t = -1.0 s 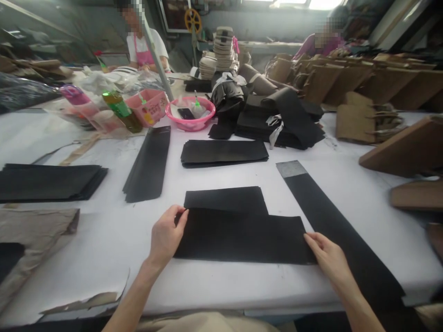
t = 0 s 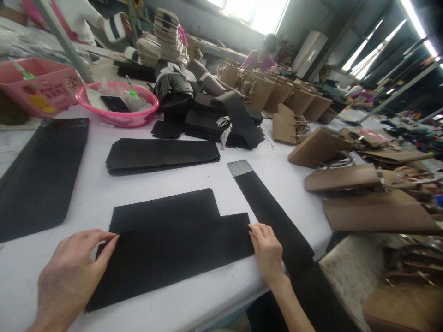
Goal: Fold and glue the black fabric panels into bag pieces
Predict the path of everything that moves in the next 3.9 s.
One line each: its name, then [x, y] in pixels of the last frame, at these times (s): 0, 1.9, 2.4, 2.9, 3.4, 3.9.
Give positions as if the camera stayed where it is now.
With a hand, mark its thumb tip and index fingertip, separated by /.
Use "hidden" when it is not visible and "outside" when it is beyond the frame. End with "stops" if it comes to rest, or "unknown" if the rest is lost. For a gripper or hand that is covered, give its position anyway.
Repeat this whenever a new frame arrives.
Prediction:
long black fabric panel: [176, 256] [175, 252] [176, 249] [189, 245] [178, 250] [174, 254]
right hand: [253, 233]/[248, 227] [237, 239]/[236, 222] [238, 239]/[237, 221] [240, 239]/[236, 221] [252, 245]/[252, 227] [251, 249]/[256, 231]

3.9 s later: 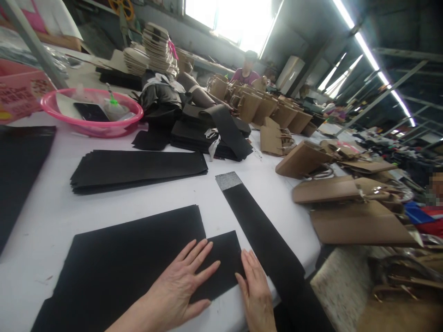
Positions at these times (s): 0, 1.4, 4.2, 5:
long black fabric panel: [145, 293] [143, 294] [171, 299] [171, 290]
left hand: [205, 301]/[222, 264] [204, 301]/[224, 288] [26, 320]/[34, 322] outside
right hand: [239, 275]/[243, 254] [244, 258]/[245, 251] unknown

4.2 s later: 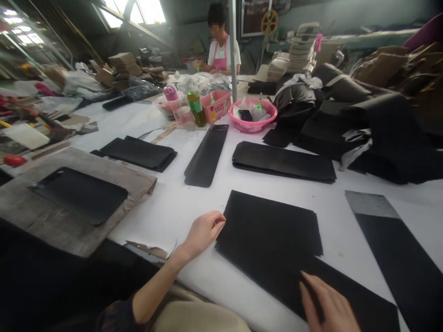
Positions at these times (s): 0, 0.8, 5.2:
long black fabric panel: [298, 281] [299, 275] [391, 309]
left hand: [225, 222]/[225, 225] [216, 237]/[217, 238] [355, 286]/[359, 235]

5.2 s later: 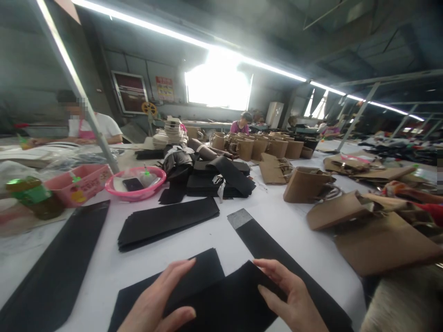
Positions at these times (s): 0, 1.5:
long black fabric panel: [221, 304] [192, 279]
left hand: [201, 310]/[203, 261] [189, 261]/[192, 257]
right hand: [259, 283]/[254, 262] [216, 251]/[211, 256]

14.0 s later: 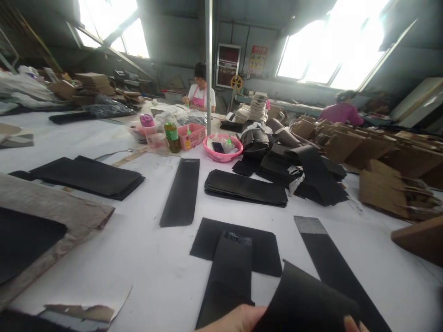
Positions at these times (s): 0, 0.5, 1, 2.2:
long black fabric panel: hidden [291, 277] [243, 281] [234, 264]

